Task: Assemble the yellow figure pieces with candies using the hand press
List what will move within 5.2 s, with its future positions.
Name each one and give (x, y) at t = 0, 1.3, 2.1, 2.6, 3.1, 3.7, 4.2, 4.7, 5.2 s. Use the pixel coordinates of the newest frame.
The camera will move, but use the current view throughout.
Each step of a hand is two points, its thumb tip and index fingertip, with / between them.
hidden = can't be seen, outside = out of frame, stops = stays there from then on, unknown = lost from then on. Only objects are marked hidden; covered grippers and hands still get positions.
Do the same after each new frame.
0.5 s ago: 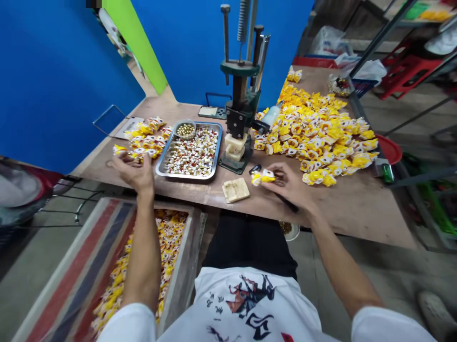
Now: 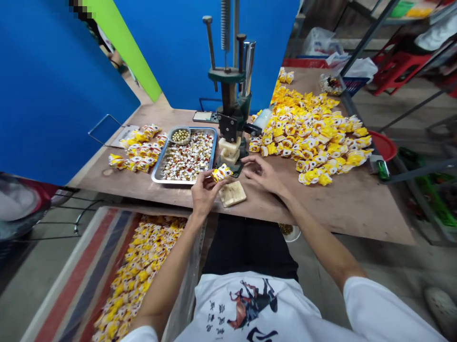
press lever with plastic bottle handle: (262, 120) (262, 120) (250, 145) (261, 120) stops
yellow and white toy figure: (221, 173) (225, 164) (225, 159) (222, 166) (231, 194) stops
small candy-like insert: hidden hidden hidden hidden hidden hidden (220, 178) (222, 188) hidden
left hand: (228, 181)/(216, 173) (233, 173)/(220, 164) (234, 164)/(227, 160) (228, 165)/(213, 167) (231, 189)/(221, 197) (205, 168)/(203, 169) (219, 180)/(215, 177) (224, 186)/(221, 192) (222, 187)/(219, 188)
right hand: (245, 172)/(244, 164) (240, 157)/(239, 158) (210, 180)/(229, 182) (290, 79)/(283, 93) (233, 194)/(229, 185) (250, 185)/(246, 180) (224, 176)/(221, 177) (222, 187)/(226, 187) (221, 185)/(225, 186)

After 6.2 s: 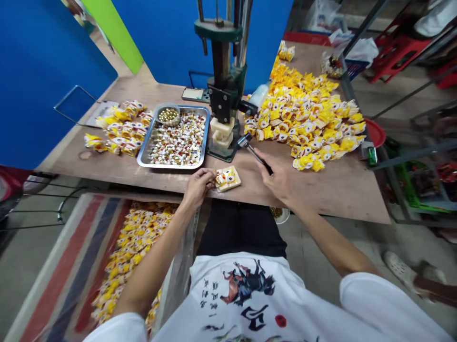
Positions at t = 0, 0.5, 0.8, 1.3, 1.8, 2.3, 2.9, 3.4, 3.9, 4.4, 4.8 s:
small black-handled hammer: (261, 161) (276, 173) stops
press lever with plastic bottle handle: (258, 97) (258, 97) (258, 97) (258, 97) (258, 97) (258, 97) (244, 121) (257, 98) stops
yellow and white toy figure: (226, 177) (230, 170) (113, 162) hidden hidden hidden hidden hidden hidden hidden hidden
yellow and white toy figure: hidden hidden (263, 129) (252, 159) (213, 156) (222, 140) (224, 152) (226, 163) (238, 177) stops
left hand: (217, 175)/(213, 176) (231, 179)/(224, 165) (133, 163)/(114, 160) (152, 150)/(142, 149) (222, 165)/(207, 162) (223, 147)/(221, 139) unknown
right hand: (259, 167)/(252, 153) (251, 131)/(249, 128) (259, 129)/(262, 127) (255, 168)/(260, 161) (243, 175)/(244, 163) (273, 92)/(259, 106) (210, 174)/(218, 165) (245, 147)/(249, 126) (239, 180)/(236, 171) (257, 168)/(253, 162) (254, 167)/(250, 165)

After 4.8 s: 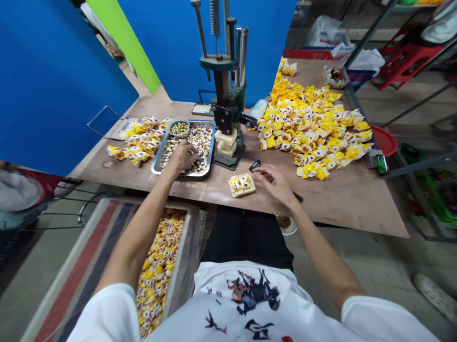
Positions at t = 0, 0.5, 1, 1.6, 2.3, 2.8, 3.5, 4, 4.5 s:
small black-handled hammer: (271, 179) (271, 179) (271, 179) (271, 179) (271, 179) (278, 170) (275, 176) stops
yellow and white toy figure: (241, 183) (241, 184) (241, 184) (241, 184) (241, 183) (241, 183) (241, 183) (171, 159) (135, 160)
left hand: (197, 155)/(197, 155) (233, 180)/(233, 180) (234, 178)/(230, 181) (234, 178)/(233, 178) (231, 179)/(230, 178) (233, 179)/(225, 182) (240, 191)/(237, 178) (176, 170)/(166, 160) (150, 161)/(131, 157)
right hand: (256, 174)/(253, 171) (233, 176)/(234, 177) (232, 176)/(235, 178) (233, 177)/(235, 177) (268, 174)/(272, 169) (269, 175)/(259, 163) (271, 157)/(269, 150) (264, 156)/(262, 145) (266, 151)/(267, 149)

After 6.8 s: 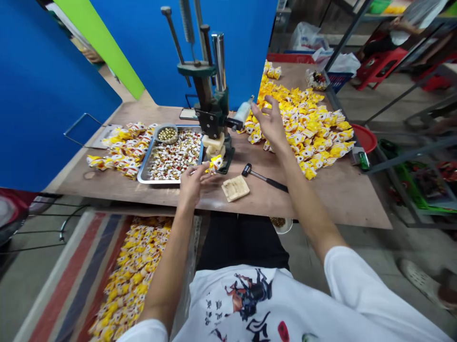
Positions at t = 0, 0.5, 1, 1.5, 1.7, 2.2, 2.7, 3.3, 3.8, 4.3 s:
small black-handled hammer: (268, 181) (268, 181) (268, 181) (268, 181) (268, 181) (268, 181) (268, 181) (259, 183) (271, 186) (271, 186)
yellow and white toy figure: (214, 165) (236, 186) (235, 186) (235, 186) (235, 186) (235, 187) (235, 187) (236, 187) (235, 183) (117, 179)
small candy-like insert: hidden hidden hidden hidden (204, 166) (226, 182) hidden hidden hidden hidden
left hand: (211, 161)/(207, 165) (232, 184)/(224, 192) (186, 160)/(186, 162) (185, 163)/(186, 164) (200, 166)/(200, 168) (227, 183)/(221, 185) unknown
right hand: (253, 98)/(251, 97) (234, 190)/(232, 180) (251, 176)/(249, 170) (251, 175)/(249, 173) (241, 170)/(239, 166) (226, 180)/(229, 182) (244, 167)/(244, 165) (256, 184)/(244, 174) (281, 172)/(279, 162) (285, 171)/(285, 160)

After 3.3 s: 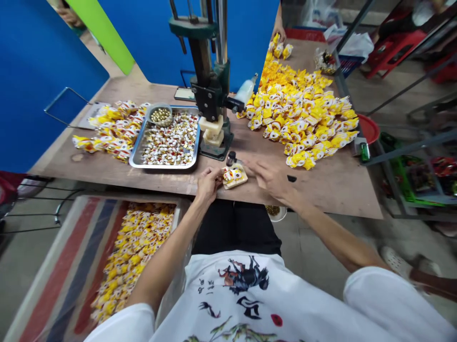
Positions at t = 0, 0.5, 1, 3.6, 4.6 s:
small black-handled hammer: (257, 170) (269, 174) stops
yellow and white toy figure: (233, 174) (232, 170) (106, 161) hidden hidden
yellow and white toy figure: hidden hidden (282, 156) (209, 143) (232, 172)
left hand: (224, 170)/(214, 175) (233, 180)/(226, 166) (113, 164)/(95, 162) (210, 144)/(202, 143) (182, 146)/(178, 149)
right hand: (254, 171)/(242, 160) (280, 160)/(279, 150) (285, 159)/(286, 147) (265, 59)/(275, 44) (249, 159)/(246, 155)

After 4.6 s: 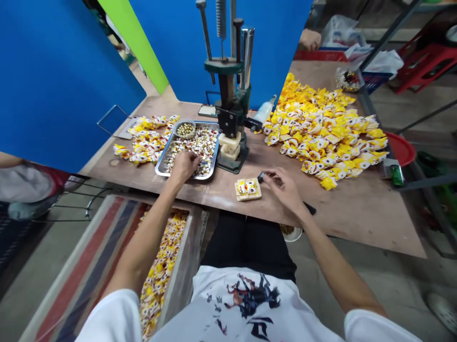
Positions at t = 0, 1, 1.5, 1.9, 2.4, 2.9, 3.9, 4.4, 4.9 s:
small black-handled hammer: (284, 192) (284, 192) (283, 190) (267, 209) (257, 206) (281, 184) (285, 191) (287, 194) (287, 194)
yellow and white toy figure: (247, 187) (248, 189) (249, 188) (249, 187) (248, 186) (247, 188) (247, 188) (152, 167) (141, 156)
yellow and white toy figure: hidden hidden hidden hidden hidden hidden hidden (281, 155) (261, 159)
left hand: (202, 159)/(198, 161) (243, 181)/(237, 184) unknown
right hand: (266, 176)/(262, 172) (243, 181)/(242, 180) (262, 175)/(262, 170) (282, 178)/(281, 172) (273, 185)/(278, 176) (276, 182)/(279, 182) (282, 190)/(274, 178) (277, 158)/(278, 148) (264, 166)/(267, 150)

